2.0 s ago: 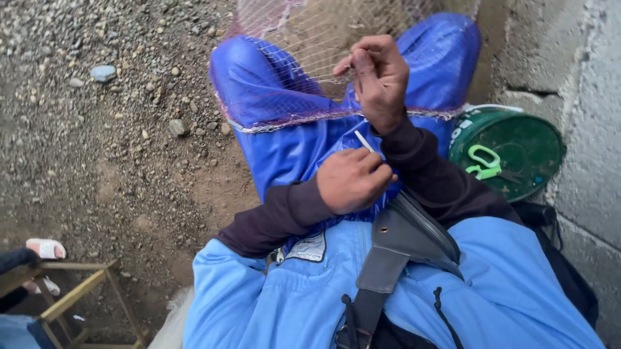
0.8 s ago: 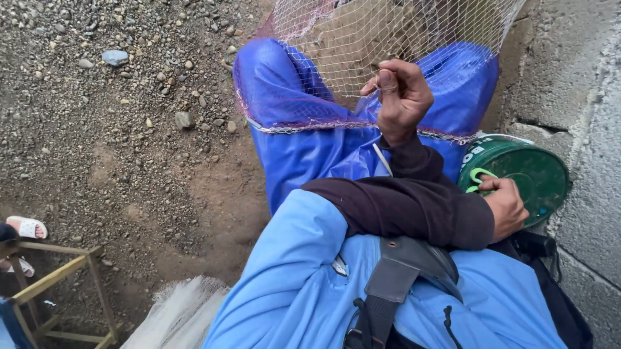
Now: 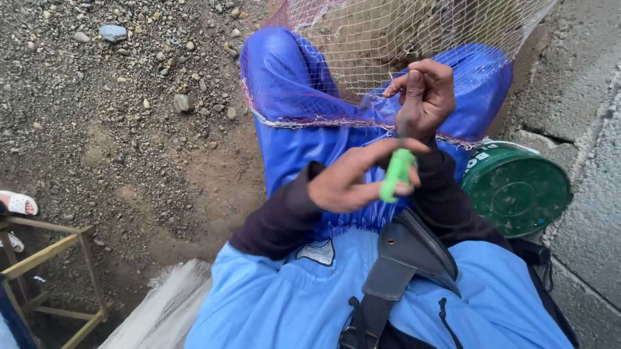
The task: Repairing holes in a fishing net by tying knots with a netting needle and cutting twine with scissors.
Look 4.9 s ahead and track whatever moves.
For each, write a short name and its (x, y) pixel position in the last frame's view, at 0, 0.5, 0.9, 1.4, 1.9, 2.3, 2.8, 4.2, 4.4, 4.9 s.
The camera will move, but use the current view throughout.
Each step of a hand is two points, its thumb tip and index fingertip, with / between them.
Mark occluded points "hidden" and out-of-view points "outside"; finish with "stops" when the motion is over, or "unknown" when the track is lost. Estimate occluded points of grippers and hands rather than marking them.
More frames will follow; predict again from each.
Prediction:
green-handled scissors: (399, 163) (388, 139) (386, 137) (380, 131) (375, 131) (374, 127) (382, 161) (524, 224) stops
thin white-tipped netting needle: (399, 170) (399, 170) (399, 170) (399, 170) (399, 170) (399, 170) (399, 170) (399, 170) (403, 172) (396, 124)
white and purple fishing net: (382, 53) (381, 54) (379, 54) (378, 54) (376, 54) (376, 54) (379, 53) (383, 47) (391, 43) (397, 42)
left hand: (407, 192)/(425, 151) (392, 166)/(404, 137) (393, 159)/(403, 132) (386, 153)/(397, 129) (382, 152)/(390, 132) (381, 148)/(387, 132) (379, 183)/(395, 152) (447, 204)/(441, 196) (405, 178)/(421, 169) (346, 120)/(359, 83)
right hand: (412, 72)/(417, 68) (397, 81)/(405, 76) (395, 102)/(403, 77) (392, 97)/(402, 81) (390, 94)/(398, 86) (398, 87)/(395, 89) (409, 72)/(412, 68) (408, 62)/(397, 49) (413, 58)/(403, 36) (406, 56)/(415, 21)

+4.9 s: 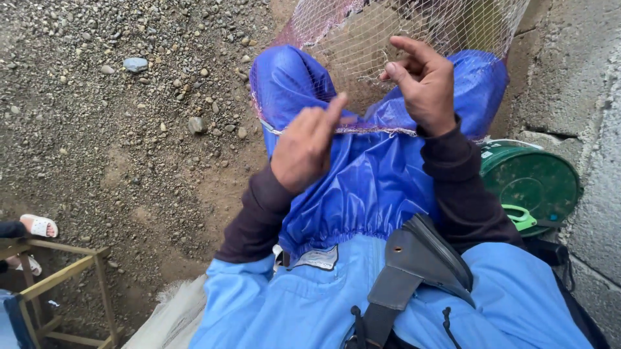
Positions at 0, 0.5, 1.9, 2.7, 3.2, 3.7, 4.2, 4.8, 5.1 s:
thin white-tipped netting needle: (379, 126) (360, 63) (358, 64) (386, 186) (362, 169) (352, 162) (337, 163) (321, 161) (318, 154)
white and purple fishing net: (379, 57) (378, 53) (368, 54) (369, 63) (369, 58) (369, 53) (368, 56) (364, 57) (362, 58)
left hand: (336, 127)/(343, 93) (360, 68)/(355, 65) (360, 71)/(362, 58) (433, 243)/(435, 245) (348, 125)/(309, 87) (352, 139)/(346, 116) (359, 161)/(364, 144) (338, 159)/(344, 136) (334, 152)/(341, 130)
right hand: (389, 69)/(393, 38) (377, 72)/(380, 53) (374, 74)/(379, 57) (378, 71)/(383, 54) (389, 84)/(394, 39) (396, 71)/(399, 37) (401, 49)/(398, 32) (399, 42)/(398, 42) (385, 63)/(391, 47)

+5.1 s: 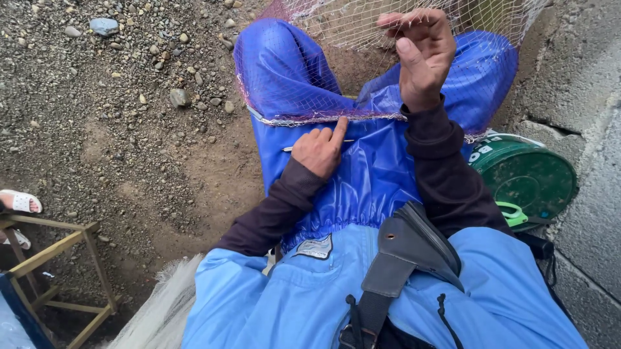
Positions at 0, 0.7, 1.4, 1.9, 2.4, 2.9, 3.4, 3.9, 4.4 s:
thin white-tipped netting needle: (318, 145) (328, 144) (328, 97) (371, 50) (373, 49) (374, 46) (378, 48) (392, 46) (378, 58)
white and purple fishing net: (374, 35) (373, 36) (376, 37) (378, 28) (376, 28) (375, 28) (375, 27) (372, 22) (364, 19)
left hand: (333, 138)/(342, 114) (345, 136)/(354, 114) (346, 94)/(361, 75) (368, 55)/(369, 43) (372, 56)/(375, 42) (375, 53)/(376, 41) (374, 54)/(374, 48) (404, 68)/(399, 32) (417, 33)/(434, 26)
right hand: (399, 43)/(409, 24) (396, 29)/(405, 22) (401, 40)/(407, 33) (401, 47)/(406, 38) (400, 48)/(406, 37) (397, 48)/(402, 40) (397, 50)/(401, 44) (395, 50)/(394, 42) (392, 45)/(399, 38)

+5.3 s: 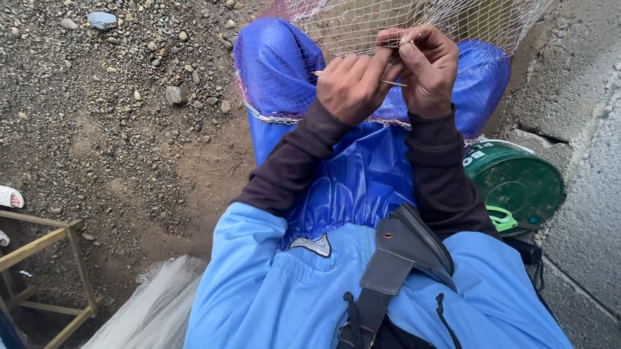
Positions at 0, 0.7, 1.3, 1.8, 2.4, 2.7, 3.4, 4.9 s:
thin white-tipped netting needle: (360, 79) (361, 80) (359, 66) (360, 63) (361, 62) (361, 62) (355, 65) (241, 22)
left hand: (397, 61)/(385, 45) (381, 61)/(386, 49) (381, 46)/(380, 48) (383, 45)/(380, 46) (384, 44)/(378, 48) (385, 44)/(379, 48) (388, 47)/(379, 33) (258, 33)/(269, 7)
right hand: (403, 50)/(407, 45) (400, 49)/(403, 43) (402, 41)/(408, 30) (399, 38)/(405, 28) (398, 39)/(405, 29) (398, 37)/(406, 28) (403, 33)/(407, 28) (399, 37)/(400, 34)

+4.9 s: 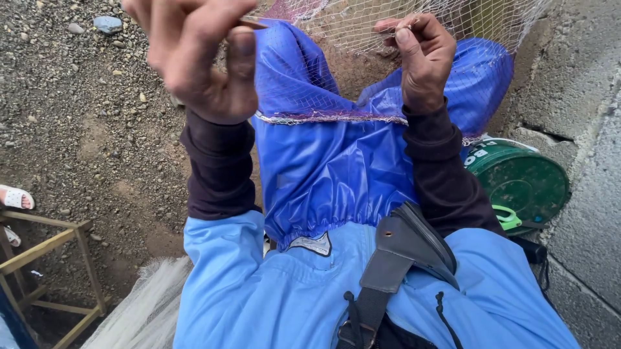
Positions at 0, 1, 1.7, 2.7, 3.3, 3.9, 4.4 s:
thin white-tipped netting needle: (233, 21) (343, 32) (370, 73) (341, 109) (346, 118) (343, 111) (345, 112)
white and purple fishing net: (372, 40) (376, 20) (373, 23) (374, 37) stops
left hand: (250, 32)/(261, 5) (375, 31)/(379, 20) (403, 76)/(408, 72) (363, 90)/(364, 75) (374, 114)/(374, 107) (367, 100)/(364, 97) (367, 102)/(363, 97)
right hand: (399, 33)/(400, 30) (402, 30)/(405, 24) (401, 32)/(404, 28) (398, 31)/(399, 27) (394, 38)/(396, 34) (385, 42)/(390, 38) (389, 42)/(392, 38)

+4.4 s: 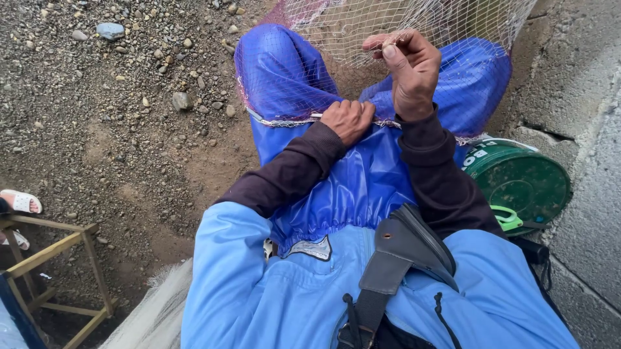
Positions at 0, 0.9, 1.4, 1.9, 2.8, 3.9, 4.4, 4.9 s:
thin white-tipped netting needle: (343, 117) (342, 128) (350, 140) (348, 134) (362, 45) (380, 55) (369, 75) (360, 92)
white and purple fishing net: (369, 47) (373, 48) (374, 47) (373, 48) (376, 36) (371, 28) (369, 44) (370, 49)
left hand: (365, 107)/(362, 102) (371, 125)/(374, 113) (373, 134)/(377, 120) (379, 136)/(385, 108) (362, 47)/(362, 30) (392, 58)/(407, 48) (396, 109)/(408, 93) (361, 95)/(364, 90)
right hand: (385, 51)/(387, 47) (397, 49)/(402, 38) (392, 46)/(401, 40) (390, 45)/(397, 43) (385, 50)/(393, 45) (399, 47)/(388, 48) (390, 53)/(394, 45) (392, 50)/(397, 45)

